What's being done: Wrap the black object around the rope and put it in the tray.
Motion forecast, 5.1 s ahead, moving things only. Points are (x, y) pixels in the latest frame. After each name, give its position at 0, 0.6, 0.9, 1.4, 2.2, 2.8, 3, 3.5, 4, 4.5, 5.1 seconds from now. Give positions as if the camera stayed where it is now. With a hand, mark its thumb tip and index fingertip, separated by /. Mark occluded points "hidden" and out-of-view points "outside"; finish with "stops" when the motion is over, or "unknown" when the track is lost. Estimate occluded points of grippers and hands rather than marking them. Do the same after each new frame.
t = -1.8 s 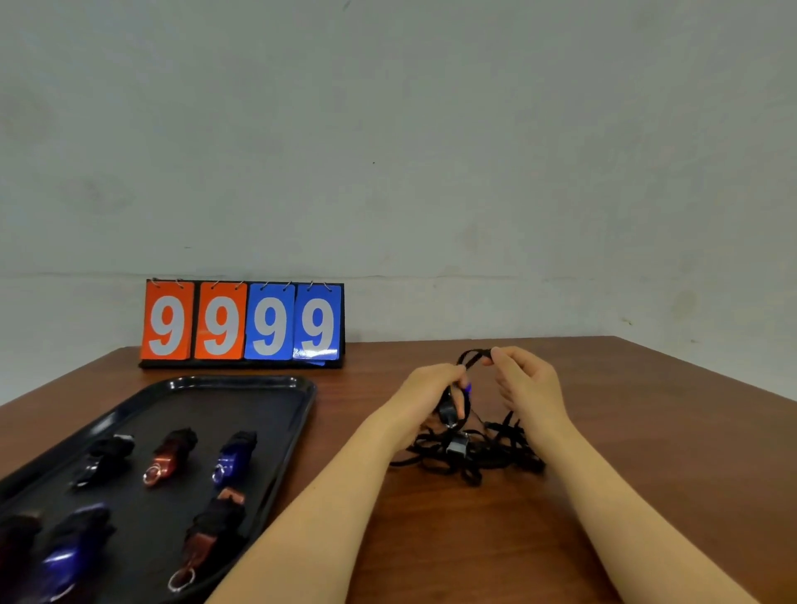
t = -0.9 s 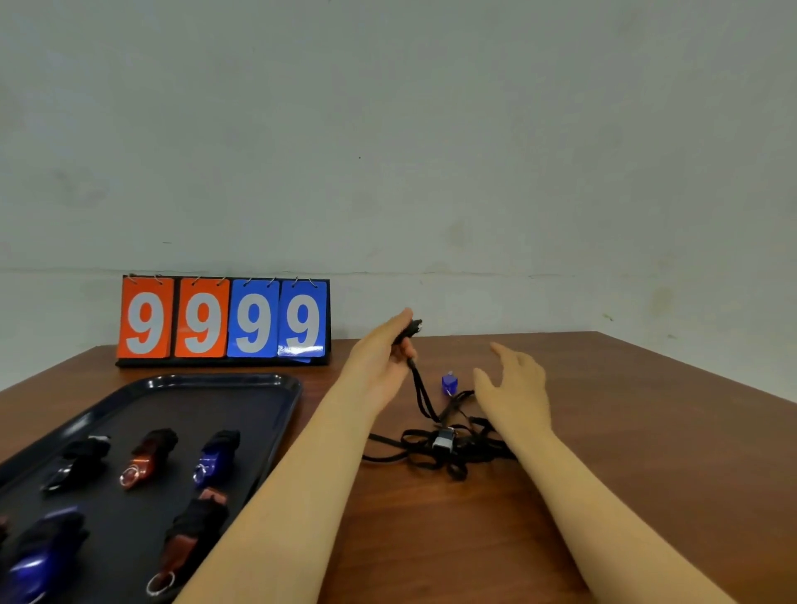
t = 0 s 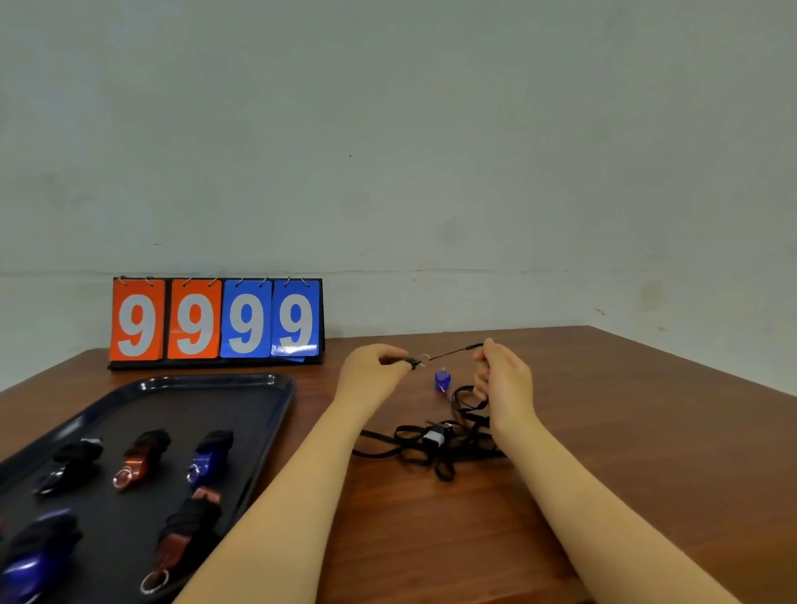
black whistle with black lanyard: (406, 362) (414, 370) (425, 339) (387, 344) (452, 341) (426, 342) (428, 356) (412, 375) (443, 366) (427, 355) (434, 374)
left hand: (406, 358)/(408, 347) (419, 362)/(416, 350) (423, 336)/(430, 331) (388, 339)/(384, 337) (442, 340)/(457, 328) (414, 337)/(421, 330) (417, 348)/(422, 336) (408, 364)/(412, 352) (432, 360)/(447, 351) (414, 349)/(419, 337) (426, 365)/(434, 354)
right hand: (485, 345)/(473, 362) (501, 340)/(502, 357) (496, 340)/(485, 353) (413, 391)/(406, 400) (464, 349)/(449, 354) (425, 378)/(410, 376) (422, 384)/(409, 393) (434, 371)/(424, 388) (455, 357)/(444, 370) (427, 377)/(408, 381) (466, 351)/(448, 366)

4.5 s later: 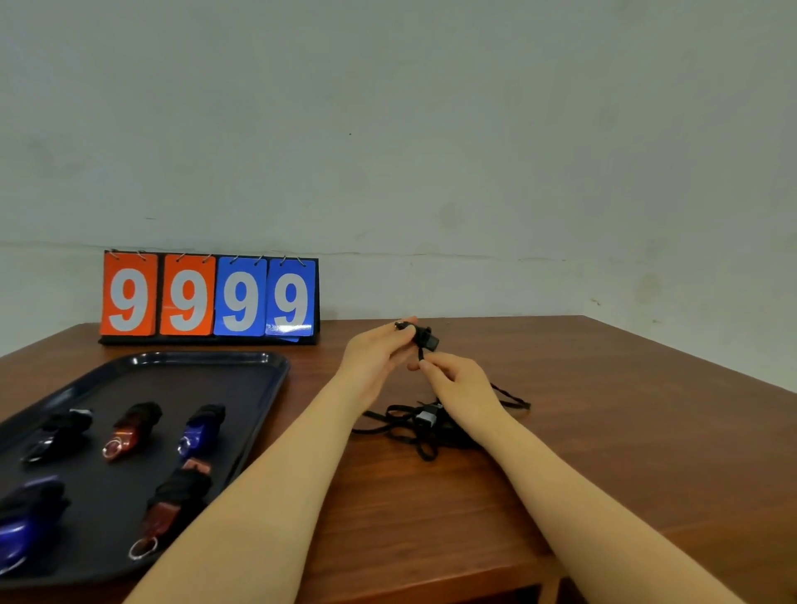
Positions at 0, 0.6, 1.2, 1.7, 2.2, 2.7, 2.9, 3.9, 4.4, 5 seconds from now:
black whistle with black lanyard: (422, 336) (429, 356) (430, 333) (419, 367) (448, 361) (436, 333) (437, 338) (445, 347) (435, 314) (429, 335)
left hand: (410, 331)/(415, 319) (421, 346)/(429, 337) (417, 326)/(425, 315) (422, 360)/(435, 345) (440, 350)/(458, 344) (422, 326)/(431, 315) (422, 330)/(426, 322) (432, 340)/(447, 333) (422, 316)/(433, 311) (416, 329)/(422, 320)
right hand: (422, 359)/(403, 362) (462, 334)/(443, 349) (433, 355)/(425, 375) (433, 356)/(426, 377) (464, 332)/(452, 350) (438, 350)/(427, 370) (439, 353)/(428, 376) (459, 326)/(462, 350) (463, 338)/(462, 350) (445, 345)/(443, 350)

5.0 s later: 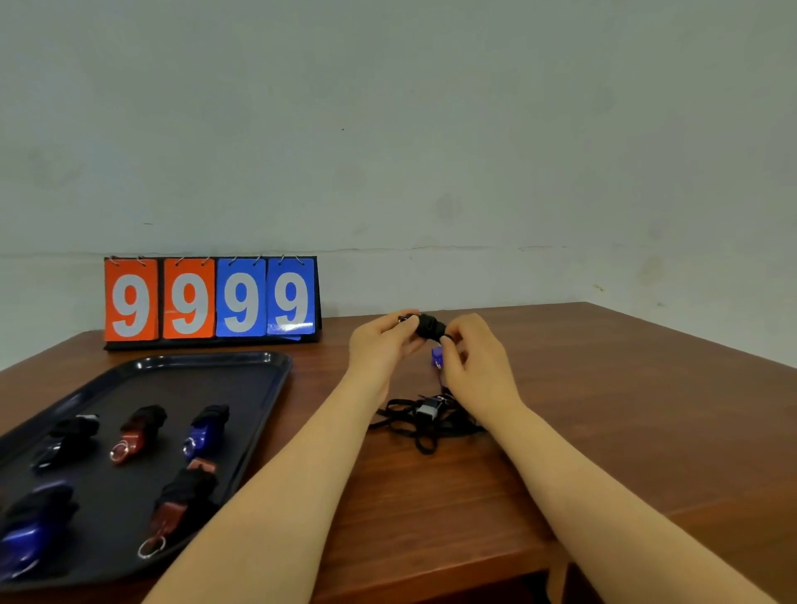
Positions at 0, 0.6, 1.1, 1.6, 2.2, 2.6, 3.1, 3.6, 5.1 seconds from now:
black whistle with black lanyard: (428, 328) (431, 327) (427, 333) (420, 338) (415, 334) (410, 337) (419, 337) (421, 344) (428, 340)
left hand: (415, 322)/(421, 313) (417, 322)/(425, 316) (409, 322)/(428, 330) (417, 317)/(428, 342) (413, 316)/(426, 339) (414, 318)/(423, 344) (415, 316)/(420, 343) (413, 320)/(422, 351) (435, 316)/(441, 336)
right hand: (445, 337)/(443, 342) (455, 322)/(449, 328) (445, 324)/(437, 331) (433, 343)/(425, 338) (433, 336)/(434, 340) (431, 344)/(426, 344) (436, 338)/(432, 338) (438, 334)/(428, 333) (437, 329)/(426, 332)

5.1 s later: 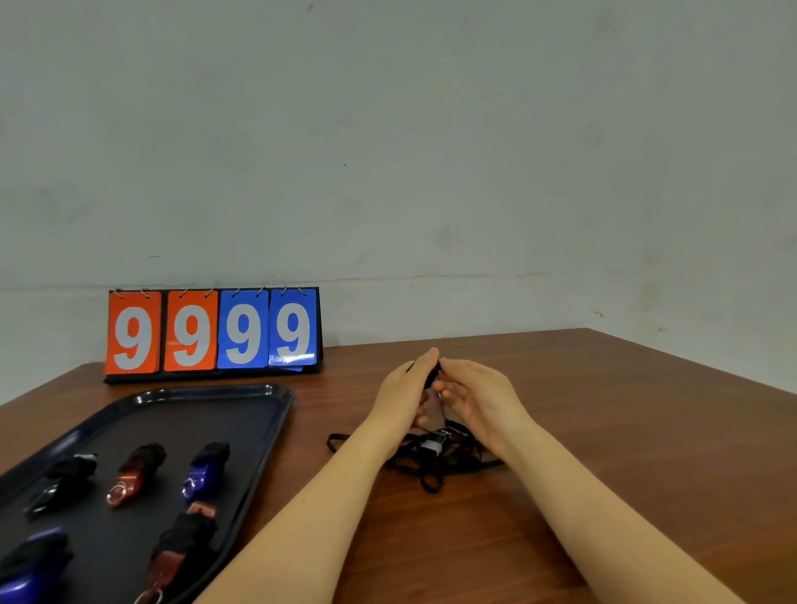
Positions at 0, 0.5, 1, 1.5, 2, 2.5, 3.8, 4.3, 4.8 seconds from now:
black whistle with black lanyard: (431, 372) (424, 374) (423, 376) (430, 378) (431, 377) (428, 367) (231, 406) (143, 409) (137, 429)
left hand: (437, 348)/(443, 368) (423, 351)/(438, 376) (423, 357)/(445, 375) (425, 356)/(450, 376) (422, 357)/(452, 376) (420, 354)/(451, 365) (24, 420)/(37, 428) (19, 458)/(50, 450) (12, 460)/(46, 447)
right hand: (439, 361)/(428, 364) (435, 365)/(427, 366) (436, 362)/(429, 359) (440, 364)/(432, 365) (446, 362)/(436, 375) (433, 363)/(430, 360) (213, 400)/(230, 389) (130, 399)/(161, 391) (125, 400)/(157, 410)

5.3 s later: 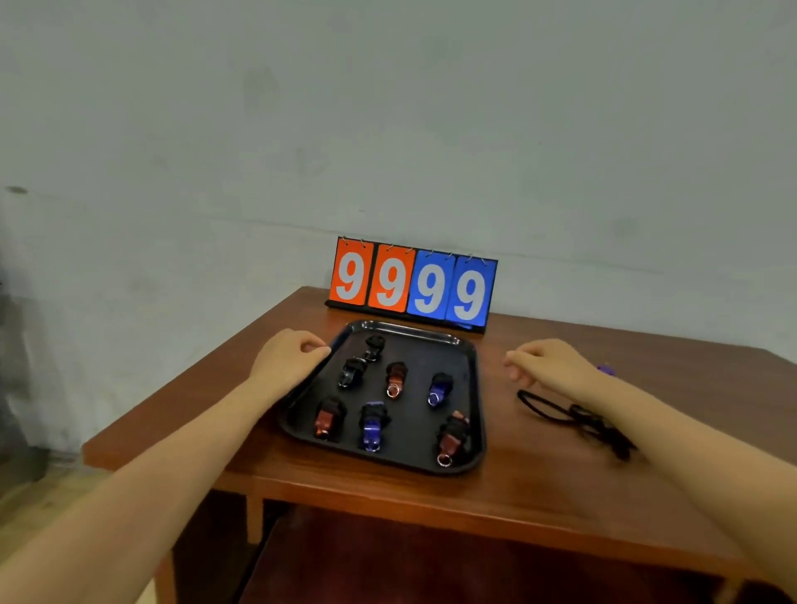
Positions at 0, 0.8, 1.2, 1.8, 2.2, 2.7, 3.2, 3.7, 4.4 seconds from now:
gray-black whistle with black lanyard: hidden hidden hidden (581, 329) (596, 329) (597, 323) (535, 318) (536, 314) (615, 347)
left hand: (333, 346)/(332, 348) (645, 413)/(629, 409) (632, 385)/(629, 384) (571, 327)/(583, 333) (586, 329)/(596, 330) (591, 327)/(597, 324) (528, 315)/(519, 310) (533, 314)/(530, 312) (601, 340)/(617, 340)
right hand: (509, 351)/(504, 369) (660, 424)/(663, 417) (663, 420)/(665, 428) (591, 367)/(591, 384) (612, 361)/(605, 356) (612, 363)/(604, 375) (646, 350)/(658, 378) (733, 359)/(708, 361) (603, 372)/(588, 379)

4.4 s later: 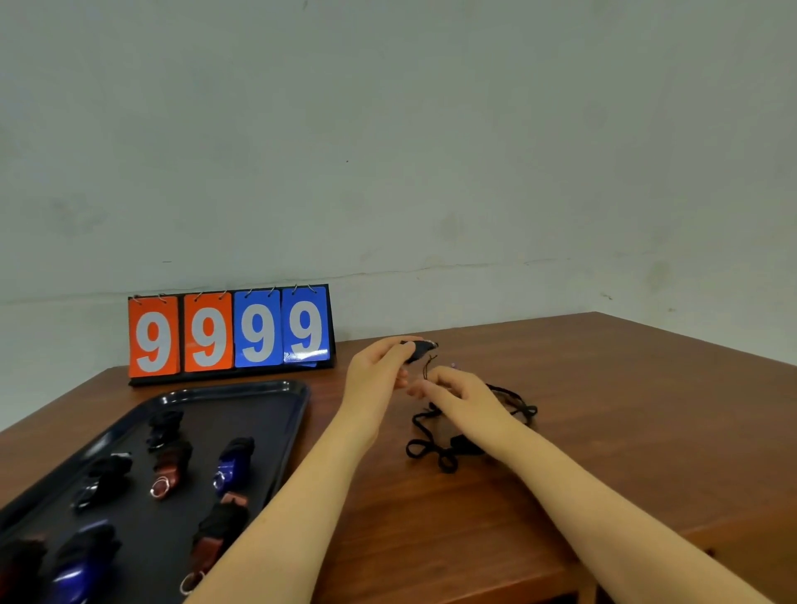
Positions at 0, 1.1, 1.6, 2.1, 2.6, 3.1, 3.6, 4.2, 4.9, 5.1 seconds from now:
gray-black whistle with black lanyard: (417, 349) (419, 370) (407, 366) (424, 385) (454, 377) (443, 362) (418, 381) (452, 376) (421, 381) (425, 385)
left hand: (407, 344)/(419, 341) (416, 360)/(426, 356) (398, 362)/(398, 352) (418, 376)/(424, 367) (441, 371)/(454, 364) (428, 360)/(434, 351) (413, 371)/(418, 358) (438, 372)/(450, 361) (414, 370)/(418, 357) (416, 374)/(424, 365)
right hand: (419, 379)/(407, 391) (479, 344)/(469, 359) (413, 405)/(403, 406) (437, 376)/(422, 382) (453, 360)/(444, 366) (462, 356)/(448, 359) (427, 389)/(421, 408) (454, 351)/(450, 372) (425, 383)/(432, 412) (451, 358)/(457, 386)

